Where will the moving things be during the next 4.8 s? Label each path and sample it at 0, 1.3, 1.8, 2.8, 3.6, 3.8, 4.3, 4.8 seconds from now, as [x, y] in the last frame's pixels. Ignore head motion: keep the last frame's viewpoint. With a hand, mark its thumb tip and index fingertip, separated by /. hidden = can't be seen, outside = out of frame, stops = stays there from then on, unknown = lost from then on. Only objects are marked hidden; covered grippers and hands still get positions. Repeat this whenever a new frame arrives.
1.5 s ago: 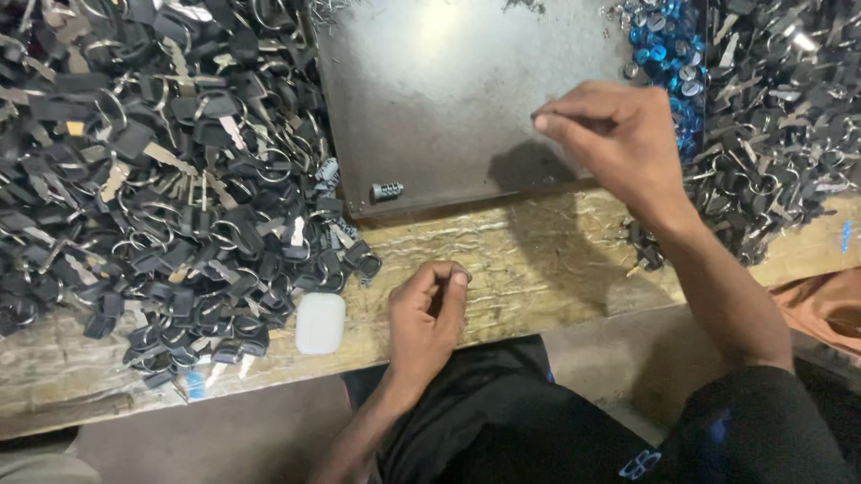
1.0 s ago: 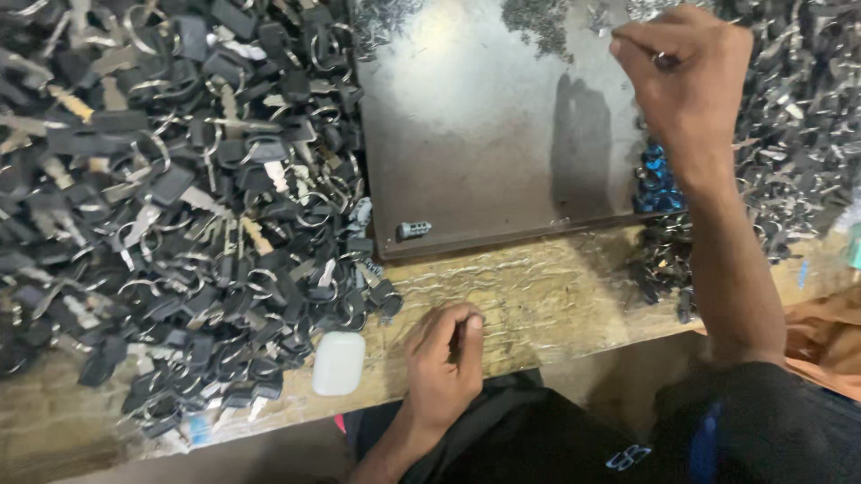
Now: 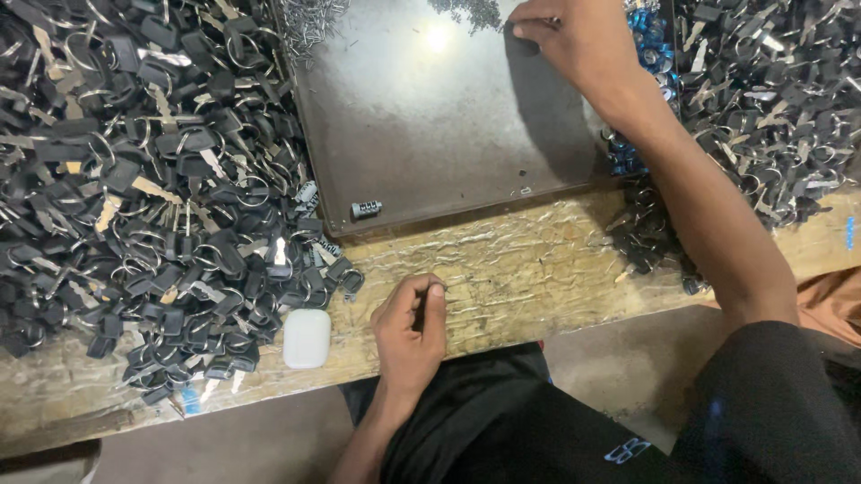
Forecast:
grey metal lock cylinder: [366, 208] [366, 208] [366, 208] [419, 174] [464, 316] [463, 319] [459, 307] [456, 300]
left hand: [438, 286]/[441, 287] [475, 317]/[484, 315] [478, 314]/[486, 313] [411, 299]/[426, 306] [448, 309]/[452, 314] [446, 316]/[439, 325] [446, 302]/[441, 303] [452, 290]/[451, 291]
right hand: [521, 30]/[518, 21] [495, 320]/[511, 320] [494, 318]/[492, 305] [439, 183]/[429, 160] [472, 318]/[467, 294] [473, 321]/[470, 299] [468, 318]/[466, 295] [507, 259]/[522, 252]

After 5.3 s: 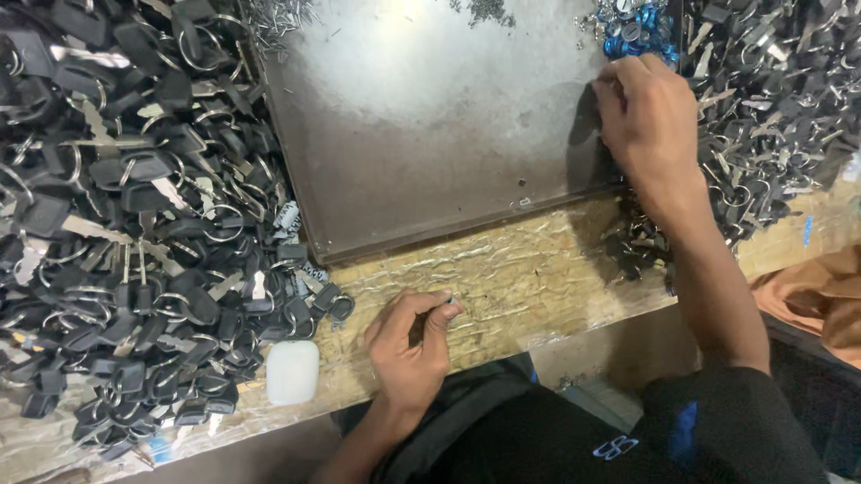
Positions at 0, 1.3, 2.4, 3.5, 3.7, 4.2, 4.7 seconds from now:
grey metal lock cylinder: [448, 302] [470, 317] hidden hidden hidden hidden hidden
blue lock cap: hidden [484, 318] [552, 324] [500, 314] [500, 318] [478, 332] [474, 319]
pair of black-headed keys on a ring: hidden hidden hidden [692, 292] [584, 311] [496, 329] [505, 308]
left hand: [448, 300]/[444, 296] [456, 315]/[448, 310] [534, 331]/[537, 326] [488, 313]/[489, 307] [493, 318]/[495, 308] [472, 333]/[479, 320] [467, 323]/[471, 306]
right hand: [605, 87]/[613, 83] [482, 324]/[487, 316] [528, 341]/[547, 329] [708, 293]/[697, 284] [604, 287]/[586, 285] [507, 332]/[501, 319] [483, 313]/[482, 303]

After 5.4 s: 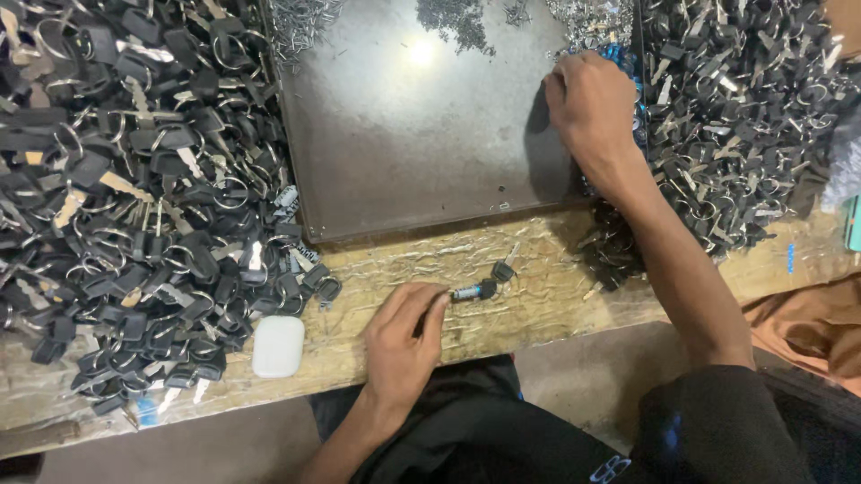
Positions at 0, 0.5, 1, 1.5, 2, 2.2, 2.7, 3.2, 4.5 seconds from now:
left hand: [444, 299]/[441, 286] [458, 303]/[467, 303] [439, 290]/[441, 292] [444, 289]/[443, 296] [458, 305]/[462, 307] [462, 302]/[465, 309] [441, 295]/[442, 296] [445, 293]/[442, 291] [410, 301]/[422, 300]
right hand: [542, 76]/[552, 75] [513, 316]/[482, 292] [511, 126]/[508, 116] [490, 68]/[490, 62] [482, 298]/[472, 296] [487, 298]/[474, 294] [472, 231]/[469, 218] [366, 55]/[355, 46] [430, 312]/[440, 301]

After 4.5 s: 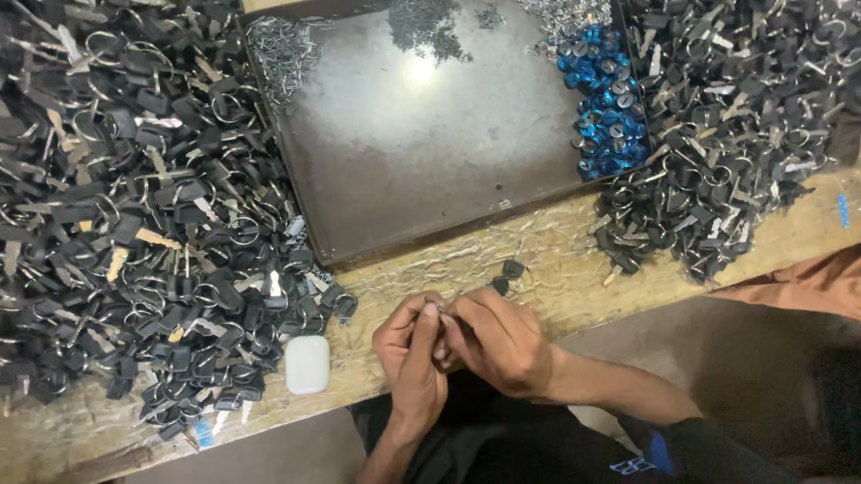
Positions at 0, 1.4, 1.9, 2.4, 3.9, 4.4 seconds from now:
grey metal lock cylinder: hidden hidden hidden outside [478, 317] [478, 318]
left hand: [431, 308]/[442, 306] [468, 305]/[469, 312] [477, 300]/[479, 306] [461, 293]/[464, 300] [464, 318]/[463, 326] [461, 316]/[464, 324]

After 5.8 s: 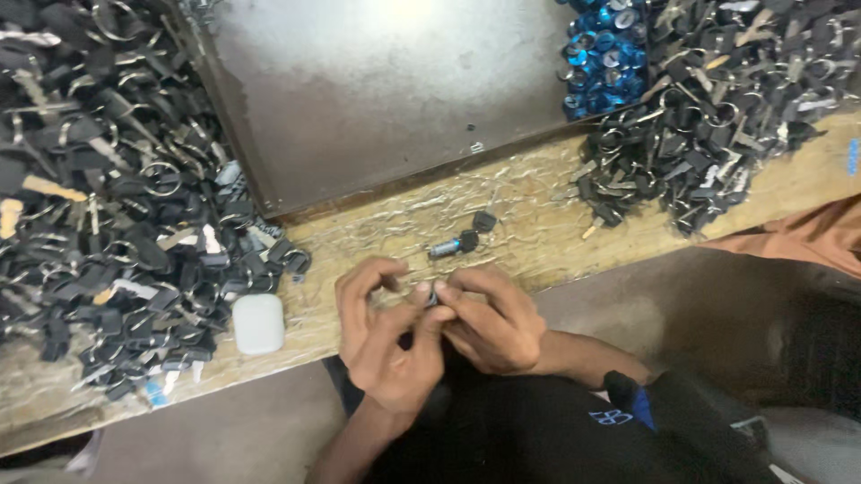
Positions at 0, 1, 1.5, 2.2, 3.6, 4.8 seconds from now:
grey metal lock cylinder: [443, 249] [443, 249] [443, 249] [443, 249] [530, 200] [452, 257]
pair of black-headed keys on a ring: [478, 230] [478, 230] [478, 230] [478, 230] [520, 219] [472, 267]
grey metal lock cylinder: [433, 294] [406, 281] [396, 272] [481, 258] [438, 250] hidden
blue lock cap: hidden [508, 98] [499, 96] [487, 255] [442, 245] hidden
left hand: [443, 300]/[420, 299] [405, 280]/[398, 273] [394, 275]/[389, 271] [474, 259]/[468, 254] [445, 252]/[442, 237] [487, 291]/[486, 291]
right hand: [431, 306]/[439, 283] [535, 122]/[516, 99] [527, 106]/[494, 79] [495, 256]/[494, 245] [547, 227]/[545, 204] [495, 281]/[506, 274]

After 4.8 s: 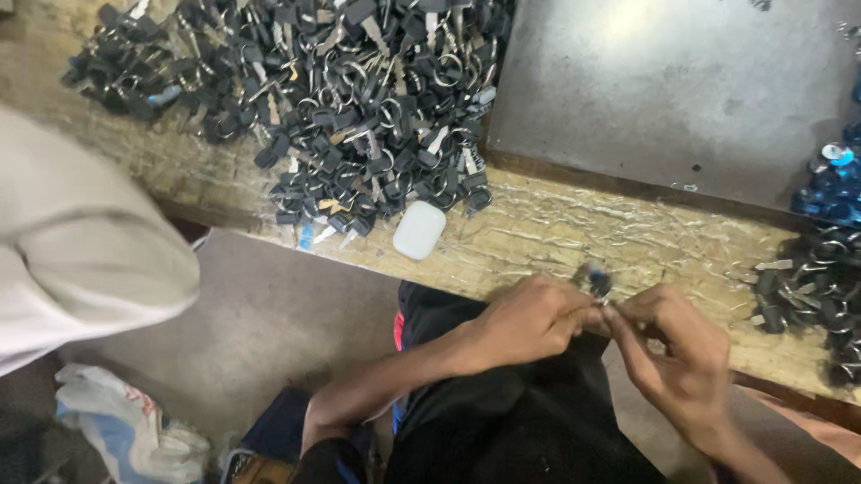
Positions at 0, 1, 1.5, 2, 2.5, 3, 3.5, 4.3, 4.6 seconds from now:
brown cardboard box: hidden hidden hidden outside outside [634, 89] [617, 145] [813, 30] [841, 49]
batch of grey lock cylinders: hidden hidden hidden hidden [641, 23] hidden hidden [633, 128] [633, 128]
left hand: [596, 322]/[593, 322] outside unknown
right hand: [607, 317]/[624, 317] [634, 235]/[643, 225] [618, 244]/[625, 233] outside [747, 58]/outside [672, 165]/[678, 146] [648, 228]/[624, 229] [848, 149]/outside [858, 193]/outside

